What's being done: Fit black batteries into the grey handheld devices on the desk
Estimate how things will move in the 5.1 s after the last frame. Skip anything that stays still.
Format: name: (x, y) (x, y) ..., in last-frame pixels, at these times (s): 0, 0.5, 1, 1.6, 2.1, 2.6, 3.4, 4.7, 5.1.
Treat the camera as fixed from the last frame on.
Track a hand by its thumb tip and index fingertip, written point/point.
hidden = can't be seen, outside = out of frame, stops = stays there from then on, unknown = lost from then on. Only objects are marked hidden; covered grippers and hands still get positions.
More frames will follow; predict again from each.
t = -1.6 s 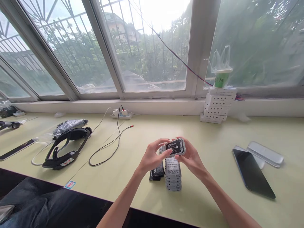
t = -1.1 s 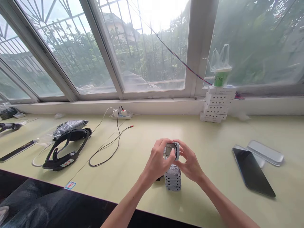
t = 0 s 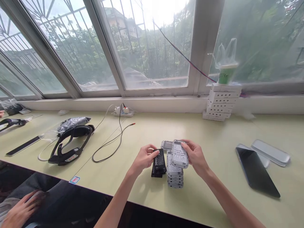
grey handheld device: (180, 154) (174, 159) (174, 161) (174, 161) (174, 161) (174, 161) (174, 161) hidden hidden
black battery: (159, 158) (160, 165) (160, 165) (160, 165) (160, 165) (160, 165) (160, 165) hidden hidden
grey handheld device: (167, 145) (167, 145) (170, 142) (180, 140) (177, 144) (182, 145) (179, 145) (175, 155) (175, 157)
black battery: (168, 145) (168, 145) (170, 141) (179, 140) (177, 144) (181, 144) (169, 141) (159, 164) (161, 161)
left hand: (161, 149)/(157, 152) (164, 147)/(164, 145) (166, 147)/(168, 141) (178, 148)/(178, 136) (181, 144)/(179, 137) (180, 146)/(186, 138) (172, 147)/(170, 142) (163, 177)/(166, 155) (162, 178)/(170, 160)
right hand: (181, 142)/(179, 142) (176, 148)/(174, 145) (185, 141)/(182, 142) (182, 145)/(183, 132) (176, 153)/(179, 136) (179, 150)/(181, 136) (180, 152)/(179, 136) (178, 146)/(177, 143) (177, 148)/(176, 144)

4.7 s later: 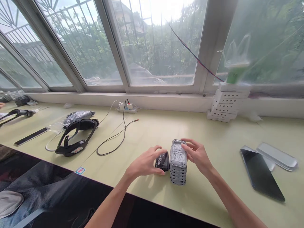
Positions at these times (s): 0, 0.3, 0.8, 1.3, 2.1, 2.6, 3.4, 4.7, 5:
grey handheld device: (179, 153) (178, 154) (177, 154) (177, 154) (177, 154) (177, 154) hidden (172, 135) (172, 135)
black battery: (162, 160) (164, 158) (163, 159) (162, 160) (160, 161) (163, 161) (165, 159) (173, 150) (173, 150)
stack of grey handheld devices: (178, 172) (178, 172) (178, 172) (178, 172) (178, 172) (178, 172) hidden (175, 141) (175, 141)
stack of black batteries: (162, 167) (164, 165) (162, 166) (160, 168) (160, 168) (163, 168) (166, 166) (173, 156) (173, 156)
left hand: (165, 174)/(169, 152) (164, 174)/(173, 157) (160, 177)/(170, 164) (156, 174)/(169, 166) (160, 172)/(164, 154) (162, 177)/(167, 153) (158, 167)/(168, 159) (158, 134)/(158, 141) (162, 130)/(161, 138)
right hand: (182, 144)/(180, 141) (181, 145)/(179, 142) (188, 139)/(182, 142) (189, 139)/(185, 146) (191, 164)/(190, 157) (187, 167)/(188, 156) unknown

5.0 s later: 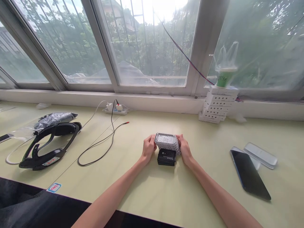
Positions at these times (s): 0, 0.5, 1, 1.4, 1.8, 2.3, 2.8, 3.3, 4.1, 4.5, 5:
grey handheld device: (166, 139) (168, 140) (168, 139) (168, 139) (168, 139) (168, 139) (168, 139) (168, 140) (163, 148) (166, 150) (175, 147)
left hand: (156, 135)/(154, 143) (158, 135)/(159, 143) (153, 134)/(150, 142) (155, 139)/(153, 143) (154, 140)/(152, 144) (154, 140)/(153, 144) (153, 139)/(152, 142) (155, 140)/(153, 147) (159, 153)/(159, 140) (164, 162)/(163, 143) (166, 163)/(156, 161)
right hand: (181, 134)/(172, 136) (180, 133)/(169, 136) (184, 135)/(180, 139) (185, 140)/(184, 143) (185, 141)/(184, 143) (185, 142)/(184, 143) (185, 139)/(184, 141) (172, 146)/(171, 134) (168, 157)/(166, 144) (169, 157)/(173, 140) (181, 147)/(182, 136)

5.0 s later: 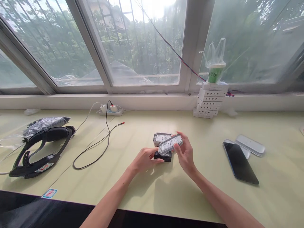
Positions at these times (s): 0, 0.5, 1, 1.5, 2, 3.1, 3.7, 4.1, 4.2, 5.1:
grey handheld device: (171, 144) (170, 146) (175, 141) (179, 142) (169, 149) (167, 149) (167, 148) (167, 150) (168, 150) (166, 155)
black battery: (164, 155) (163, 156) (163, 151) (157, 147) (161, 149) stops
left hand: (162, 160)/(153, 159) (159, 159)/(156, 158) (157, 153)/(161, 151) (153, 150)/(155, 150) (155, 153)/(160, 148) (154, 150)/(158, 146) (156, 153)/(158, 147) (155, 154)/(159, 148) (155, 154)/(159, 148) (157, 149)/(154, 140)
right hand: (175, 143)/(176, 133) (174, 145)/(175, 134) (183, 138)/(180, 131) (189, 138)/(183, 131) (174, 150)/(174, 136) (171, 153)/(171, 139) (170, 152)/(170, 139) (169, 151)/(169, 141) (168, 152)/(169, 142) (165, 154)/(168, 144)

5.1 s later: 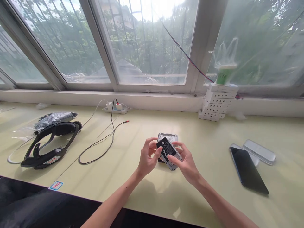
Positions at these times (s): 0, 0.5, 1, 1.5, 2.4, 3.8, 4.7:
black battery: (166, 149) (174, 150) (176, 149) (174, 149) (176, 152) (175, 153) (174, 155)
left hand: (161, 148)/(158, 140) (163, 149)/(163, 143) (172, 158)/(168, 146) (167, 155)/(164, 144) (171, 160)/(167, 147) stops
right hand: (169, 155)/(172, 144) (169, 154)/(172, 146) (173, 148)/(177, 149) (185, 141)/(175, 150) (184, 142)/(174, 148) (183, 142)/(175, 150) (182, 143)/(174, 153)

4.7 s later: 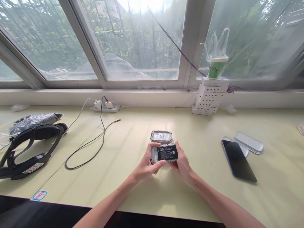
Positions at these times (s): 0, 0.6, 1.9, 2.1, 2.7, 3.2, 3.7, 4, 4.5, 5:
grey handheld device: (164, 154) (164, 155) (164, 154) (164, 154) (162, 151) (160, 158) (160, 164) stops
black battery: (168, 153) (167, 153) (166, 154) (165, 154) (161, 150) (160, 157) (160, 163) stops
left hand: (165, 160)/(160, 147) (165, 160)/(160, 148) (165, 161)/(160, 148) (165, 161)/(161, 148) (159, 150)/(157, 144) (164, 153)/(164, 149) (161, 149)/(163, 154) stops
right hand: (175, 141)/(168, 151) (175, 141)/(169, 151) (173, 142)/(167, 152) (173, 142)/(167, 152) (168, 146)/(165, 150) (165, 148)/(164, 151) (162, 150)/(165, 157) stops

